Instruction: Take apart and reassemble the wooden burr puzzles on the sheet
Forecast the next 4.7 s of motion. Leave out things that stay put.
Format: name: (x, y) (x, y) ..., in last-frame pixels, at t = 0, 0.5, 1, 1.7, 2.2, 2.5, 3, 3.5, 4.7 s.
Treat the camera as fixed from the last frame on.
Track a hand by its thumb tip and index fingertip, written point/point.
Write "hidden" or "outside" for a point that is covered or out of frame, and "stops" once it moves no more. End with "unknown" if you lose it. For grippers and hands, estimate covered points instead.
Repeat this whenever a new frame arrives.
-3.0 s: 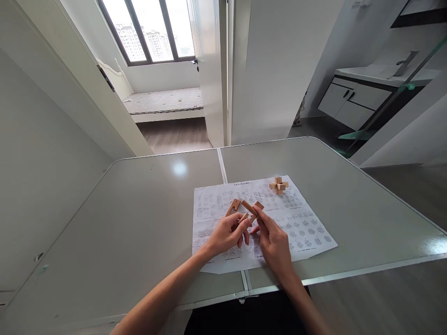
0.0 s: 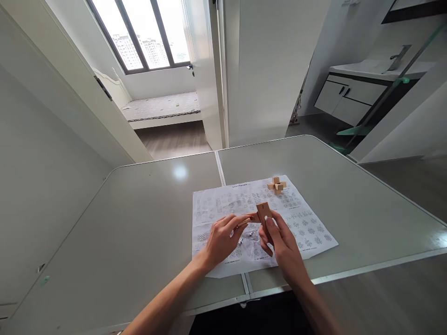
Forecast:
cross-shaped wooden slat puzzle: (251, 218) (252, 221) (251, 221) (251, 222) (254, 222) (254, 222) (253, 221) (292, 205) (302, 204)
slotted wooden puzzle piece: (265, 219) (263, 220) (263, 221) (257, 219) (255, 222) (252, 222) (251, 222) (292, 206) (302, 204)
left hand: (245, 224)/(251, 218) (248, 227)/(253, 222) (248, 227)/(253, 221) (245, 225)/(250, 219) (245, 224)/(244, 223) (245, 225)/(243, 226) (243, 224)/(246, 225) (247, 225)/(246, 224) (243, 225)/(246, 229)
right hand: (267, 217)/(257, 215) (264, 216)/(256, 222) (267, 217)/(256, 223) (263, 225)/(267, 227) (257, 226)/(263, 234) (254, 227)/(257, 234) (254, 228)/(258, 236) (295, 207)/(300, 216) (267, 230)/(265, 233)

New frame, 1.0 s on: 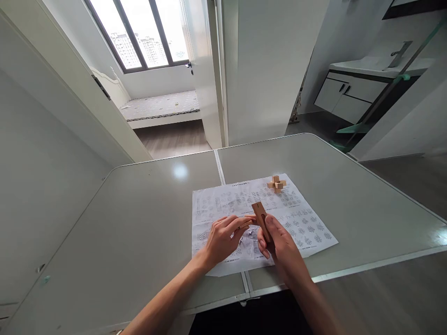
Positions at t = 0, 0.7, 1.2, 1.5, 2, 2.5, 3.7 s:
cross-shaped wooden slat puzzle: (250, 221) (250, 221) (253, 221) (254, 221) (252, 220) (292, 203) (302, 203)
slotted wooden puzzle piece: (262, 220) (256, 218) (254, 222) (251, 222) (250, 221) (292, 204) (302, 203)
left hand: (247, 226)/(252, 220) (244, 224)/(249, 219) (244, 223)/(243, 223) (244, 224)/(242, 225) (242, 223)/(246, 225) (246, 224)/(245, 223) (243, 224)/(245, 228)
right hand: (266, 216)/(255, 222) (262, 224)/(266, 226) (257, 225)/(262, 233) (253, 226)/(256, 233) (253, 227)/(257, 235) (294, 206)/(300, 215) (266, 229)/(264, 232)

